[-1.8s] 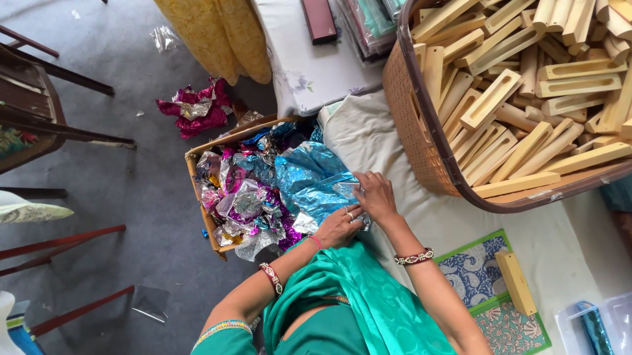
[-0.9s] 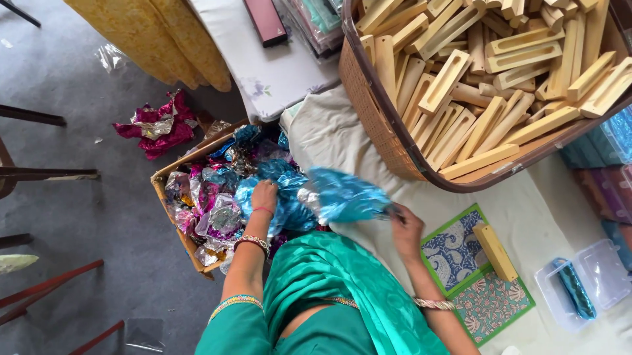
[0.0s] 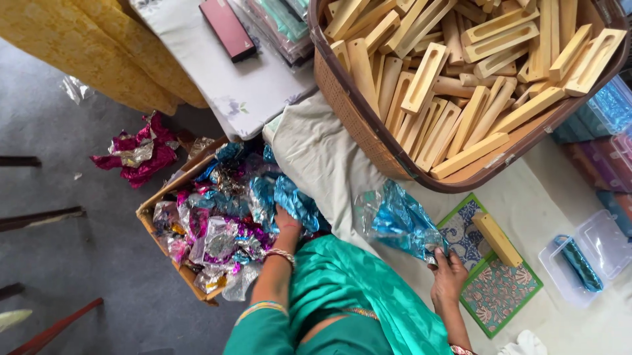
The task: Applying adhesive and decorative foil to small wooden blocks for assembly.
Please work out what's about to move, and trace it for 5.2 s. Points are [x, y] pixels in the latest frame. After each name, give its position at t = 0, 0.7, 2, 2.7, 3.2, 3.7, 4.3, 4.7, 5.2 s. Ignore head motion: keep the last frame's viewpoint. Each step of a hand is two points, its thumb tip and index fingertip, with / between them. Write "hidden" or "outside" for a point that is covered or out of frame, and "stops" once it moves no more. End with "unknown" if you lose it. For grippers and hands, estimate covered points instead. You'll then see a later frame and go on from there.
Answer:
blue and silver foil sheet: [400, 221] [408, 227] [380, 242] [402, 242] [450, 283] [458, 282] [454, 278] [467, 293] [462, 289]
large crumpled blue foil sheet: [283, 201] [278, 210] [262, 198] [285, 195] [281, 224] stops
left hand: [303, 213]/[293, 197] [265, 230]/[272, 214] [277, 206]/[264, 192] [275, 206]/[268, 202] [438, 285]/[438, 233] [435, 248]/[438, 234] [424, 247]/[430, 233] [442, 273]/[457, 244] [456, 256]/[446, 258]
right hand: [439, 251]/[439, 248] [448, 254]/[449, 251] [424, 256]/[423, 253] [446, 268]/[448, 265] [480, 289]/[479, 281] [503, 313]/[511, 310] [489, 292]/[494, 289] [516, 300]/[511, 302] [526, 301]/[522, 300]

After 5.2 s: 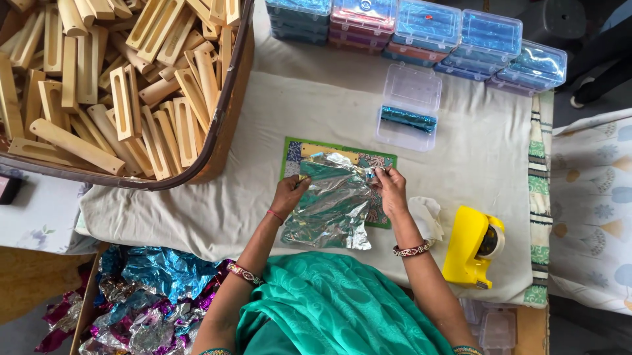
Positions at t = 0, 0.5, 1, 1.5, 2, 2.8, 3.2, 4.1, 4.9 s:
blue and silver foil sheet: [331, 200] [325, 205] [322, 206] [317, 205] [316, 201] [316, 206] [316, 205] [316, 208] [316, 199]
small blue foil scrap: hidden hidden hidden hidden hidden hidden hidden [350, 173] [447, 216]
left hand: [308, 180]/[306, 187] [298, 183]/[301, 185] [293, 189]/[296, 190] [284, 188]/[288, 189] [284, 186]/[286, 192] [282, 187]/[288, 183] [284, 193]/[289, 183] [277, 191]/[285, 184] [277, 187]/[277, 186]
right hand: [377, 170]/[377, 171] [343, 190]/[356, 159] [346, 178]/[351, 166] [343, 170]/[343, 157] [337, 166]/[337, 162] [332, 171]/[346, 149] [330, 161]/[330, 140] [366, 180]/[367, 174] [454, 219]/[456, 212]

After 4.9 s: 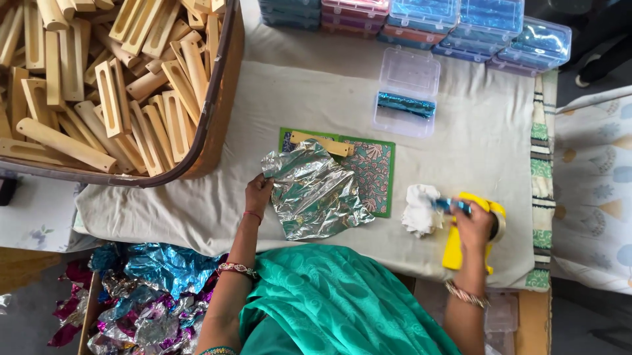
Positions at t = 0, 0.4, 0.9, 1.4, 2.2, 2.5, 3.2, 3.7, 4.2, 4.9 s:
blue and silver foil sheet: [314, 190] [313, 192] [308, 186] [304, 182] [303, 177] [314, 183] [321, 186] [319, 199] [312, 195] [311, 189]
left hand: [274, 178]/[273, 178] [273, 177]/[272, 184] [264, 168]/[268, 168] [269, 166]/[267, 171] [258, 188]/[258, 189] [259, 202]/[246, 203] [299, 173]/[287, 151] [279, 175]/[276, 173] [256, 179]/[257, 178] [248, 172]/[248, 155]
right hand: [453, 207]/[455, 200] [434, 277]/[439, 261] [353, 202]/[359, 200] [341, 190]/[352, 175] [361, 167]/[365, 165] [370, 157]/[372, 156] [357, 170]/[364, 158] [370, 176]/[368, 171] [370, 175]/[362, 172] [359, 178]/[342, 166]

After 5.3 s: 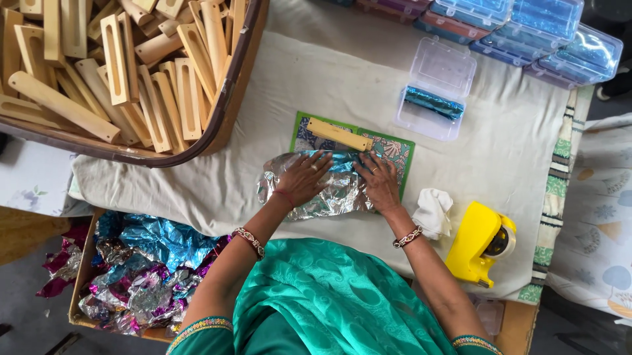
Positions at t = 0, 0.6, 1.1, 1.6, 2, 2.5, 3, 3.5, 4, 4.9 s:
small wooden block: [339, 135] [339, 135] [339, 135] [339, 135] [339, 135] [339, 135] [340, 130] [341, 131] [362, 161] [368, 176]
left hand: [328, 183]/[331, 159] [325, 190]/[329, 163] [267, 168]/[252, 143] [331, 183]/[335, 159] stops
right hand: [371, 177]/[355, 162] [333, 177]/[336, 158] [335, 176]/[337, 155] [350, 175]/[361, 152] [371, 175]/[388, 156] [389, 177]/[399, 166] [339, 141]/[339, 122] [344, 141]/[343, 123] [355, 170]/[367, 156] [384, 174]/[389, 174]

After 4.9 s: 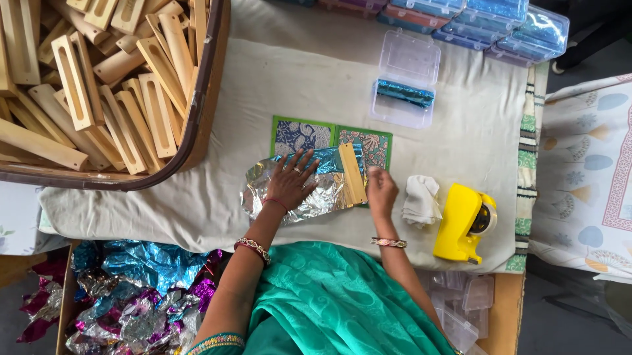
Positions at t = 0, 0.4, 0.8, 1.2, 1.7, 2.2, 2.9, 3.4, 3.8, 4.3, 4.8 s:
blue and silver foil sheet: [306, 182] [304, 183] [306, 181] [323, 164] [326, 165] [321, 169] [320, 172] [318, 170] [319, 171] [322, 173] [325, 174]
small wooden block: [352, 174] [352, 174] [353, 169] [344, 129] [341, 128] [342, 129] stops
left hand: [316, 184]/[318, 160] [316, 184]/[317, 160] [316, 183]/[316, 159] [317, 190]/[312, 163] [317, 201]/[315, 174] [316, 203]/[315, 177] [319, 204]/[319, 179] [315, 203]/[316, 177] [317, 208]/[319, 179] [311, 134]/[311, 120] [310, 109]/[315, 108]
right hand: [367, 170]/[372, 170] [362, 167]/[368, 168] [364, 161]/[366, 159] [348, 116]/[350, 114] [364, 122]/[363, 108] [346, 140]/[348, 122] stops

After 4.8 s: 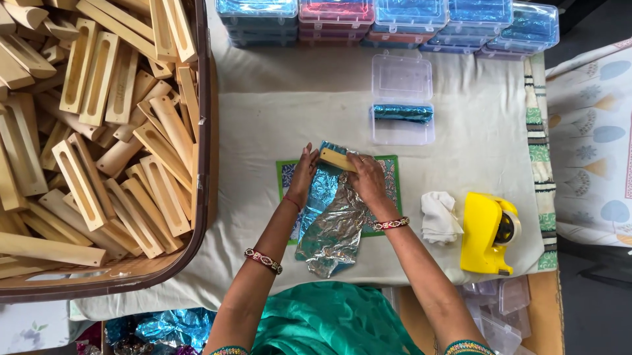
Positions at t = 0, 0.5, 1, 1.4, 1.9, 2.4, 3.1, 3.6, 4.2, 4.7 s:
left hand: [305, 148]/[310, 143] [309, 154]/[313, 145] [323, 162]/[319, 152] [323, 161]/[319, 152] [322, 160]/[317, 152] [321, 159]/[316, 150] [328, 193]/[327, 175] [334, 202]/[328, 175] [335, 204]/[330, 177] [315, 161]/[308, 150]
right hand: [349, 173]/[348, 153] [347, 172]/[347, 153] [385, 167]/[391, 156] [372, 178]/[376, 172] [370, 176]/[376, 166] [358, 176]/[369, 155] [349, 179]/[350, 158] [345, 174]/[347, 153] [340, 172]/[341, 153] [343, 175]/[340, 153]

